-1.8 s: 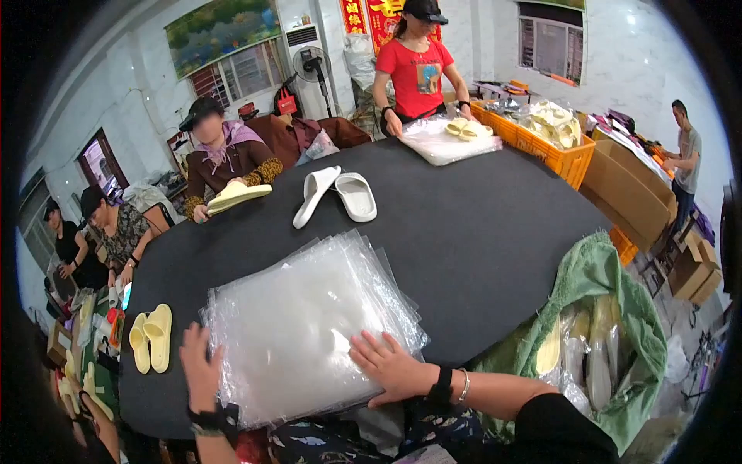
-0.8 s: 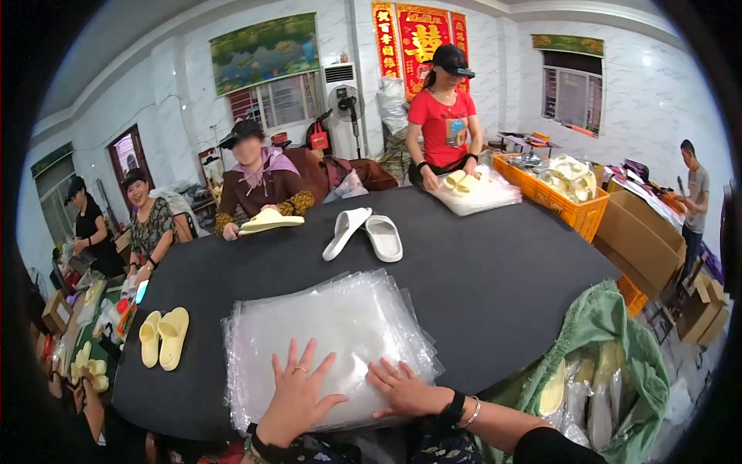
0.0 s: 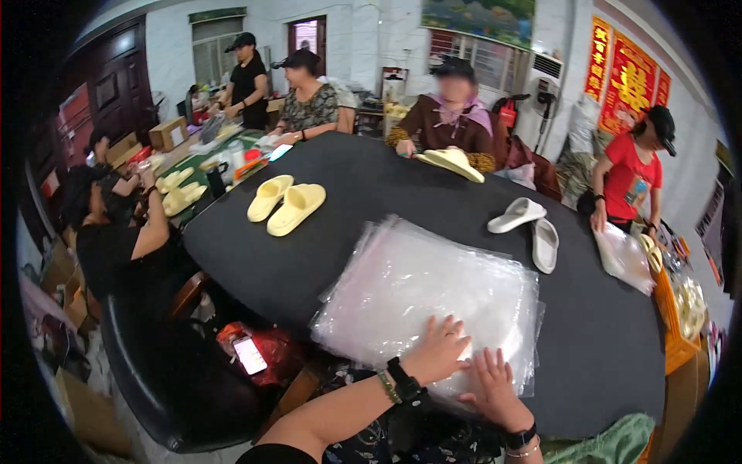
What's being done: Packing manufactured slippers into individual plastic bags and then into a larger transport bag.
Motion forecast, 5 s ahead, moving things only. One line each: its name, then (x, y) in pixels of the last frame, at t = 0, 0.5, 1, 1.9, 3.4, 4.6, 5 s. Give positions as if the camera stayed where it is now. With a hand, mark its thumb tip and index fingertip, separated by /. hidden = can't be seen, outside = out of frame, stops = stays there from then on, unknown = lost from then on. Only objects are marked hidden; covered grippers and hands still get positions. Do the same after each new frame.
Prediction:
left hand: (466, 365)/(467, 337) (473, 360)/(472, 332) (472, 359)/(472, 328) (455, 357)/(454, 329) (456, 354)/(455, 331) (464, 358)/(462, 334) (471, 359)/(468, 336)
right hand: (461, 398)/(479, 356) (469, 382)/(492, 345) (473, 382)/(498, 340) (650, 278)/(628, 252) outside unknown

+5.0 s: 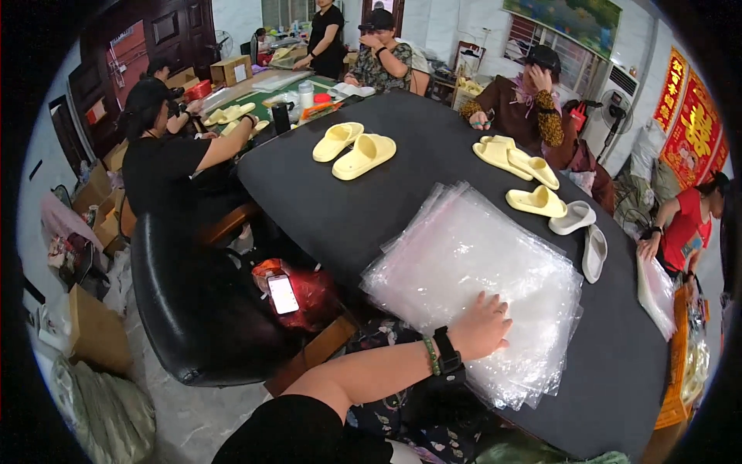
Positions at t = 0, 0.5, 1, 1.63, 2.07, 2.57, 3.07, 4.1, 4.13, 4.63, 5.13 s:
pair of white slippers: hidden hidden hidden hidden hidden hidden (643, 371) (489, 282) (491, 283) (496, 281) (504, 284)
clear plastic bag: hidden hidden hidden hidden hidden hidden (645, 376) (482, 263) (480, 264) (479, 259) (475, 277)
left hand: (504, 344)/(506, 321) (503, 344)/(505, 319) (503, 344)/(505, 319) (501, 343)/(503, 319) (505, 345)/(506, 320) (500, 343)/(503, 320) (492, 341)/(489, 319) (435, 226)/(452, 235) (428, 225)/(445, 234) (452, 242)/(451, 232) (384, 233)/(349, 204)

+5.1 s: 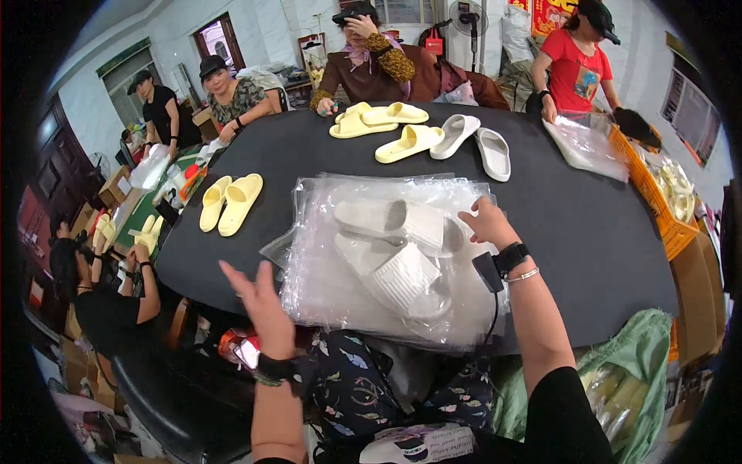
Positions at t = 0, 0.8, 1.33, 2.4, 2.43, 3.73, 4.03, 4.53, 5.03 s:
clear plastic bag: (383, 247) (365, 232) (360, 245) (364, 247) (365, 246) (361, 246) (367, 249) (355, 252) (366, 255)
left hand: (262, 267)/(228, 260) (266, 231)/(260, 212) (271, 246)/(273, 237) (243, 253)/(248, 251) (243, 254)/(247, 252) (239, 259)/(244, 258) (230, 236)/(242, 233) (313, 226)/(328, 221) (344, 270)/(368, 241)
right hand: (462, 215)/(476, 213) (461, 201)/(468, 189) (459, 210)/(466, 196) (458, 210)/(458, 201) (458, 209)/(458, 200) (462, 196)/(466, 190) (466, 200)/(474, 194) (459, 235)/(461, 219) (449, 235)/(452, 219)

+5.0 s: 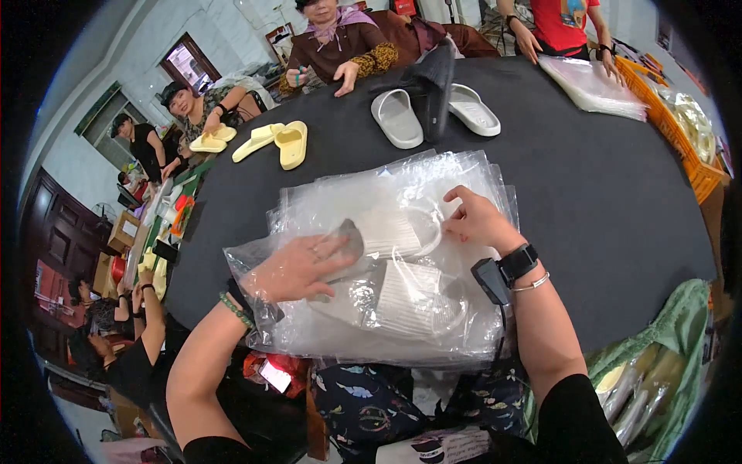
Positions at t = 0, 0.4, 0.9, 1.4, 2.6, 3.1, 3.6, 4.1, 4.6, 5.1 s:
pair of white slippers: (385, 264) (392, 265) (376, 252) (356, 258) (368, 240) (306, 260) (278, 268) (232, 219) stops
clear plastic bag: (359, 261) (365, 260) (375, 248) (377, 258) (391, 263) stops
left hand: (330, 293)/(349, 255) (370, 271)/(365, 246) (359, 259)/(375, 233) (349, 264)/(354, 228) (347, 252)/(351, 236) (290, 263)/(286, 254) (251, 269)/(249, 255) (265, 224)/(251, 206) (432, 282)/(416, 249) unknown
right hand: (447, 226)/(449, 203) (445, 225)/(442, 201) (461, 207)/(463, 188) (440, 245)/(436, 192) (430, 284)/(439, 197) (432, 282)/(442, 200) (436, 285)/(437, 203) (440, 284)/(440, 202) (439, 280)/(439, 201) (444, 277)/(442, 198)

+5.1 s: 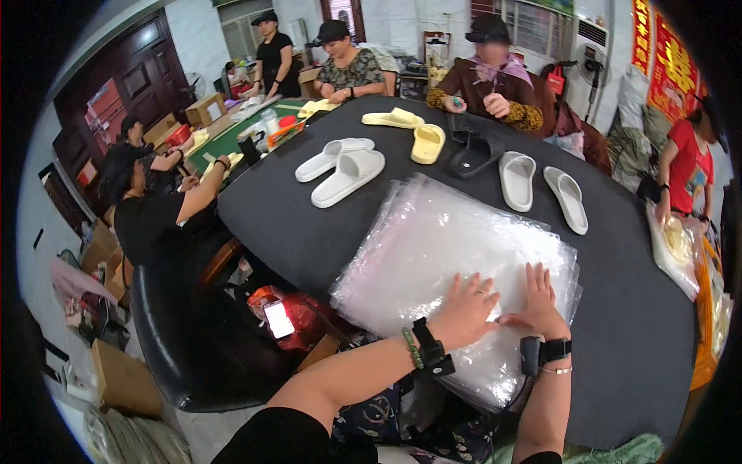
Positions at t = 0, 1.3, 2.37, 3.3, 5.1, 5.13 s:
bagged pair of yellow slippers: hidden hidden outside outside (496, 268) (498, 268)
right hand: (498, 327)/(530, 266) (509, 375)/(524, 327) outside outside (537, 344)/(542, 340) (537, 345)/(541, 341)

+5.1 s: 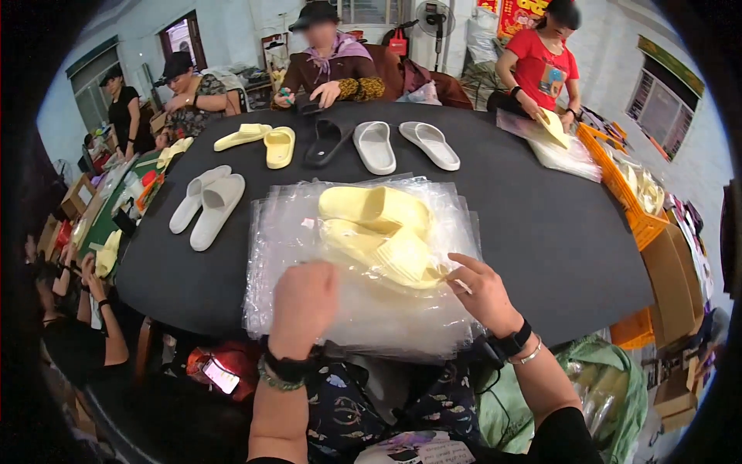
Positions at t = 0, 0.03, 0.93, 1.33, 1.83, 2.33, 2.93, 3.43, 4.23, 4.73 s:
bagged pair of yellow slippers: (377, 234) (379, 233) (367, 246) (365, 244) (358, 244) stops
left hand: (343, 284)/(335, 270) (328, 274)/(320, 262) (264, 230)/(271, 241) (263, 260)/(255, 246) (424, 330)/(437, 294) (427, 341)/(441, 308) (388, 297)/(397, 263) (259, 256)/(267, 251) (255, 255)/(269, 263) (272, 256)/(279, 242)
right hand: (452, 282)/(453, 277) (452, 283)/(453, 278) (446, 291)/(443, 284) (455, 228)/(444, 214) (423, 203)/(432, 200) (428, 199)/(433, 184) (433, 190)/(439, 178) (414, 216)/(412, 211) stops

